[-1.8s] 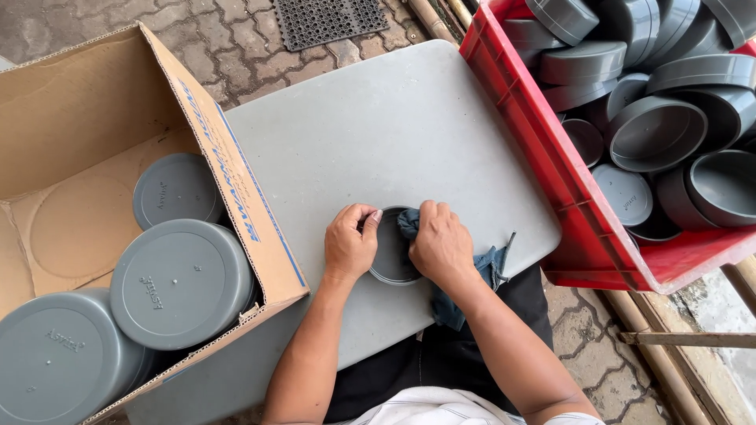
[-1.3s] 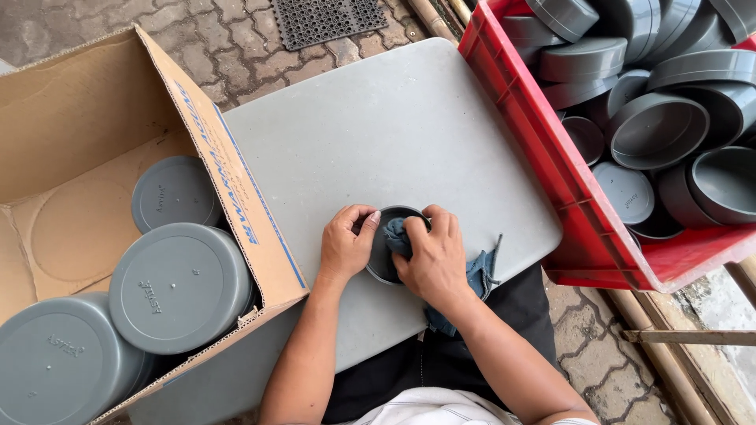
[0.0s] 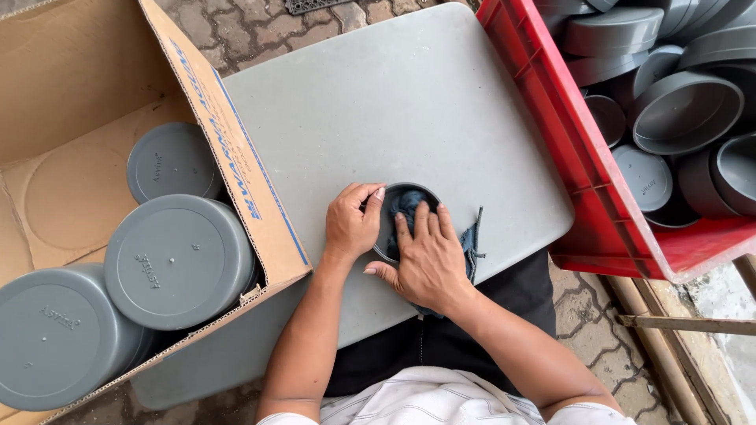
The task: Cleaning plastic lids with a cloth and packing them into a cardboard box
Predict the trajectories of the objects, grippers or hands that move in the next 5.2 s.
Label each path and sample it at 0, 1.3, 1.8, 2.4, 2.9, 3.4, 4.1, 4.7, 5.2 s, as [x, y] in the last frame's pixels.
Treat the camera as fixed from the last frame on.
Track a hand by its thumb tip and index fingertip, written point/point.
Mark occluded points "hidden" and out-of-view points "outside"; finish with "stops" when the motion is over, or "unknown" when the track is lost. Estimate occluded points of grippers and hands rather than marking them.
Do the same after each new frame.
grey round plastic lid: [408, 223] [410, 220] [397, 236] [402, 228] [400, 227] [401, 224] [401, 227] [401, 230] [399, 224]
dark blue cloth: [431, 236] [430, 245] [430, 255] [421, 252] [421, 253] [421, 251] [421, 253] [421, 259] [423, 264]
right hand: [364, 271]/[400, 219] [361, 270]/[402, 222] [357, 289]/[370, 241] [356, 276]/[401, 219] [349, 279]/[376, 228] [354, 268]/[402, 219] [351, 268]/[378, 219] [351, 273]/[379, 231] [362, 286]/[370, 232]

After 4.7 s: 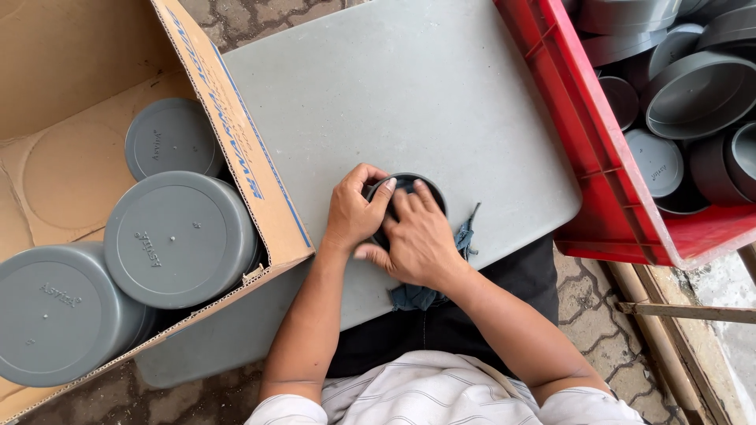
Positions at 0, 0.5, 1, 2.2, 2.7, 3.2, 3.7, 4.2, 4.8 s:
left hand: [390, 182]/[386, 179] [381, 172]/[377, 159] [376, 172]/[383, 168] [378, 175]/[388, 169] [382, 174]/[391, 173] [383, 175]/[388, 175] [384, 174]/[395, 165] [379, 173]/[389, 167] [383, 174]/[386, 171]
right hand: [354, 255]/[383, 213] [365, 267]/[373, 214] [356, 264]/[404, 209] [362, 256]/[404, 209] [364, 285]/[374, 222] [354, 259]/[406, 204] [362, 273]/[383, 201] [368, 256]/[405, 195] [364, 259]/[398, 191]

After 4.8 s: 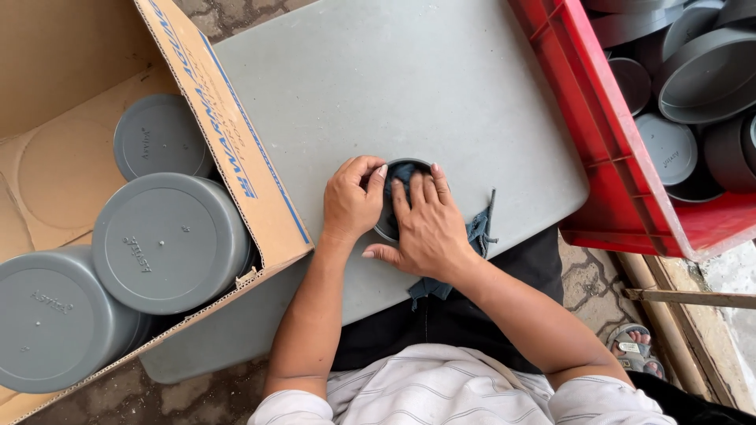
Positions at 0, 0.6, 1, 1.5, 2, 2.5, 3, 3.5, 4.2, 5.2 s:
grey round plastic lid: [408, 199] [408, 198] [406, 196] [406, 192] [400, 194] [403, 197] [396, 212] [402, 198] [403, 202] [397, 196]
dark blue cloth: [437, 230] [434, 233] [436, 229] [425, 234] [430, 228] [434, 228] [430, 240] [432, 233] [431, 232] [423, 254]
left hand: [381, 168]/[384, 165] [380, 165]/[388, 161] [377, 165]/[386, 157] [371, 164]/[379, 154] [375, 166]/[377, 161] [374, 164]/[382, 161] [379, 172]/[372, 175] [363, 164]/[369, 158] [370, 168]/[380, 165] [367, 163]/[374, 158]
right hand: [362, 256]/[397, 185] [356, 273]/[372, 206] [363, 249]/[406, 185] [383, 246]/[385, 214] [366, 241]/[395, 192] [357, 244]/[394, 183] [357, 293]/[367, 223] [357, 264]/[395, 197] [351, 269]/[388, 187] [393, 240]/[430, 233]

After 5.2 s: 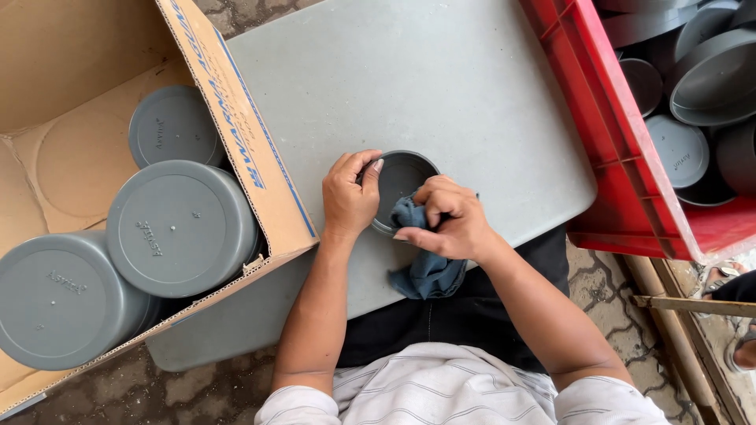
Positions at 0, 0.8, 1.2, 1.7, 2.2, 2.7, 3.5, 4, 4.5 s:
grey round plastic lid: [403, 192] [369, 152] [367, 150] [382, 166] [398, 171] [402, 169] [135, 113] outside [39, 82]
dark blue cloth: [428, 250] [435, 223] [432, 234] stops
left hand: [374, 160]/[381, 155] [339, 149]/[335, 133] [332, 183]/[330, 150] [372, 188]/[374, 166] [412, 232]/[392, 147] [416, 231]/[402, 151] [247, 220]/[89, 56] [90, 174]/outside [95, 172]/[34, 61]
right hand: [398, 235]/[436, 229] [431, 178]/[429, 143] [413, 176]/[416, 130] [416, 210]/[424, 153] [419, 210]/[433, 173] [421, 222]/[425, 160] [254, 192]/[213, 81] [126, 147]/[80, 48] [140, 152]/[109, 71]

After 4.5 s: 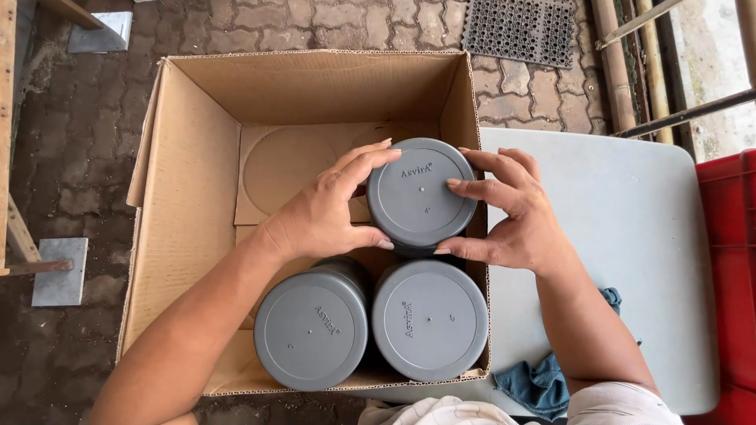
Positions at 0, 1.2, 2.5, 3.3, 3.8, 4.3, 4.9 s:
grey round plastic lid: [422, 192] [419, 208] [420, 213] [422, 213] [497, 236] stops
dark blue cloth: [549, 372] [549, 372] [549, 372] [549, 372] [549, 372] [605, 345] [550, 327]
left hand: [388, 248]/[397, 155] [387, 254]/[392, 168] [391, 252]/[386, 172] [388, 249]/[398, 182] [496, 360]/[513, 310] outside/[669, 415] [579, 340]/[609, 323]
right hand: [435, 252]/[449, 187] [438, 256]/[442, 190] [440, 253]/[441, 185] [441, 237]/[437, 185] [588, 306]/[604, 292] [653, 361]/[670, 348] [609, 357]/[625, 338]

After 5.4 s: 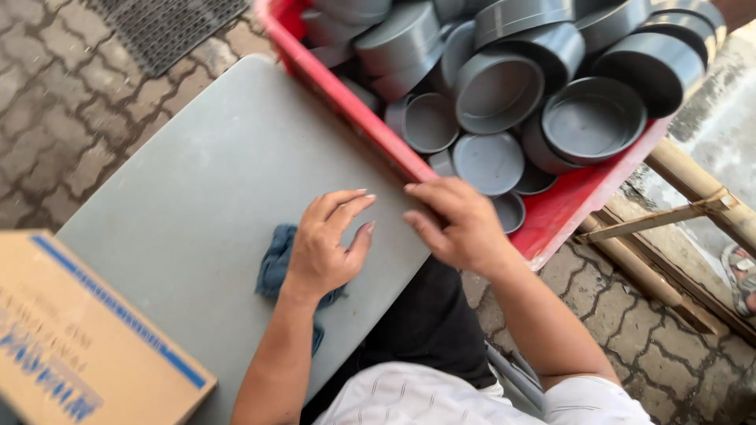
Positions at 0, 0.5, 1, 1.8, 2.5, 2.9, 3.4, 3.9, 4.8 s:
dark blue cloth: [289, 277] [289, 277] [289, 277] [289, 277] [289, 277] [289, 277] [336, 302] [356, 232] [297, 251]
grey round plastic lid: [499, 91] [523, 72] [522, 70] [504, 77] [279, 249] [232, 309] [233, 303] [232, 283] [249, 286]
left hand: [371, 223]/[375, 199] [489, 107]/[485, 89] [490, 93]/[472, 69] [509, 94]/[474, 20] [314, 295]/[232, 226] [281, 345]/[181, 290] [279, 331]/[191, 297] [281, 308]/[190, 282] [298, 315]/[238, 271]
right hand: [406, 216]/[406, 190] [520, 92]/[530, 38] [497, 82]/[511, 63] [517, 76]/[537, 39] [335, 281]/[293, 219] [281, 330]/[245, 280] [301, 312]/[285, 251] [356, 243]/[344, 227] [265, 286]/[251, 255]

